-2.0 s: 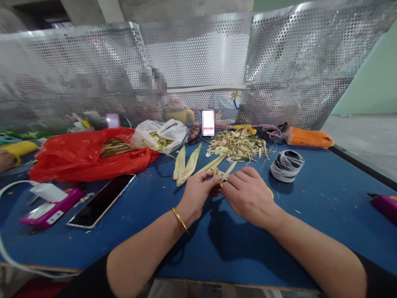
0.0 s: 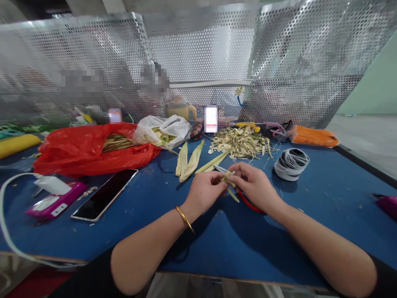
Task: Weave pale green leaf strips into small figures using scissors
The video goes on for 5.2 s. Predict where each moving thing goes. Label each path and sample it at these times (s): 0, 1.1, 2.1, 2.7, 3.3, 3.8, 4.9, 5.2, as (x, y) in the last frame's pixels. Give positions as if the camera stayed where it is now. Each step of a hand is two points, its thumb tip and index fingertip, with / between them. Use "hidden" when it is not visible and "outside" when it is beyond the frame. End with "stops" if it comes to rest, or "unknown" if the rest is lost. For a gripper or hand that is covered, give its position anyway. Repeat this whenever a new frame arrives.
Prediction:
woven leaf-strip figure: (228, 180) (228, 183) (220, 172) (223, 175) (226, 176) (229, 182) (228, 177) (229, 178)
left hand: (231, 183)/(234, 180) (228, 186)/(232, 184) (222, 172)/(220, 172) (220, 174)/(220, 174) (230, 177)/(230, 175) (226, 184)/(231, 181) stops
right hand: (229, 176)/(229, 175) (227, 176)/(228, 178) (240, 172)/(234, 174) (231, 178)/(227, 181) (229, 174)/(231, 174) (230, 179)/(232, 175) (225, 180)/(234, 175) (225, 182)/(235, 175)

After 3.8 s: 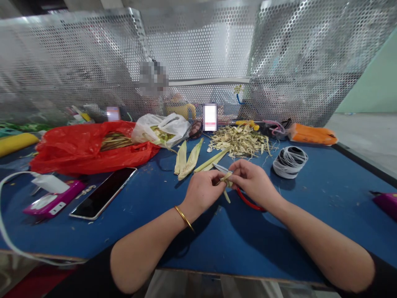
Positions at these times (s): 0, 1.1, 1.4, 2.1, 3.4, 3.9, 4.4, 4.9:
woven leaf-strip figure: (227, 180) (226, 175) (227, 176) (227, 181) (236, 189) (230, 182) (221, 172) (220, 171)
left hand: (225, 182)/(230, 179) (225, 180)/(229, 176) (224, 180)/(229, 177) (223, 185)/(229, 187) (244, 195)/(235, 203) (238, 184)/(228, 194) (232, 176)/(223, 184) (232, 176)/(228, 182)
right hand: (228, 177)/(231, 172) (223, 178)/(232, 173) (223, 180)/(234, 173) (224, 178)/(230, 177) (232, 168)/(235, 177) (229, 168)/(236, 179) (222, 191)/(219, 194) (223, 189)/(221, 191)

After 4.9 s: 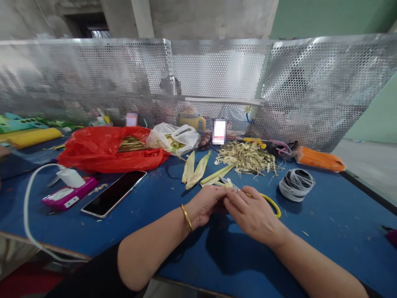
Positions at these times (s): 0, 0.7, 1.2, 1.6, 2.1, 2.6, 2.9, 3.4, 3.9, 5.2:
woven leaf-strip figure: (228, 185) (229, 186) (231, 187) (229, 187) (234, 200) (235, 204) (237, 206) (239, 205) (238, 200) (227, 186)
left hand: (240, 191)/(235, 197) (237, 185)/(232, 190) (235, 179)/(231, 189) (235, 185)/(231, 188) (242, 197)/(235, 203) (247, 207)/(238, 213) (244, 210)/(243, 218) (244, 206)/(243, 214) (242, 197)/(235, 208) (239, 194)/(233, 194)
right hand: (230, 203)/(227, 205) (231, 205)/(227, 209) (234, 190)/(237, 200) (234, 186)/(238, 200) (235, 185)/(241, 196) (235, 188)/(235, 192) (236, 188)/(239, 198) (240, 181)/(242, 188) (239, 182)/(240, 192) (229, 202)/(224, 205)

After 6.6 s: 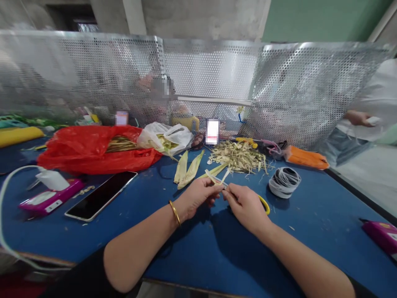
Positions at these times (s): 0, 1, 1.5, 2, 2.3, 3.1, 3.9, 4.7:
woven leaf-strip figure: (222, 184) (227, 198) (225, 203) (228, 205) (220, 187) (220, 191) (215, 194) (212, 193)
left hand: (227, 184)/(222, 188) (234, 199)/(226, 206) (235, 198)/(228, 211) (236, 201)/(232, 214) (221, 176)/(224, 190) (226, 185)/(226, 189) (221, 189)/(219, 193) (219, 190)/(217, 192)
right hand: (224, 191)/(231, 203) (228, 182)/(234, 194) (223, 189)/(226, 197) (229, 185)/(230, 192) (229, 180)/(227, 179) (232, 194)/(227, 199) (223, 196)/(220, 194) (223, 191)/(220, 196)

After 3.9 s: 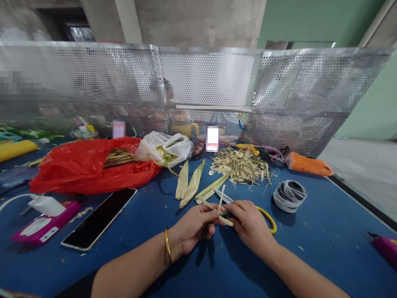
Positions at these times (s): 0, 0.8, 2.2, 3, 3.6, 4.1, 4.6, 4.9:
woven leaf-strip figure: (219, 212) (216, 212) (213, 219) stops
wide pale green husk leaf: (194, 184) (194, 184) (194, 176) (233, 163) (211, 159) (215, 157) (228, 154) (242, 141)
left hand: (225, 211)/(223, 212) (223, 211)/(221, 210) (188, 178)/(190, 182) (223, 161)/(224, 161) (215, 160)/(216, 160) (225, 165)/(224, 162) (216, 161)/(218, 162) (202, 159)/(205, 160)
right hand: (228, 215)/(224, 212) (227, 212)/(225, 217) (241, 196)/(237, 194) (236, 158)/(235, 163) (227, 168)/(229, 159) (229, 167)/(231, 171) (242, 158)/(244, 159) (255, 153)/(254, 151)

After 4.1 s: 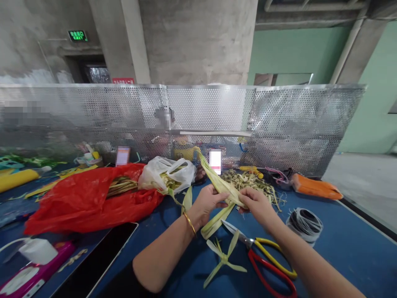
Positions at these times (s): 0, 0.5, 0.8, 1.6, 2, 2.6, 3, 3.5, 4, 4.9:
wide pale green husk leaf: (220, 184) (233, 180) (246, 167) (221, 178) (220, 180) (226, 185) (226, 184) (228, 190) (218, 184) (222, 187)
left hand: (232, 195)/(230, 190) (222, 189)/(223, 190) (207, 187)/(210, 187) (219, 178)/(223, 183) (218, 180)/(220, 181) (232, 191)/(235, 195) (229, 187)/(231, 191) (223, 188)/(228, 190) (213, 182)/(214, 183) (216, 185)/(218, 186)
right hand: (236, 196)/(238, 201) (248, 186)/(250, 188) (261, 181)/(260, 179) (239, 193)/(237, 195) (240, 192)/(237, 194) (238, 193)/(238, 196) (241, 194)/(239, 197) (245, 186)/(246, 187) (259, 181)/(259, 178) (250, 184)/(251, 183)

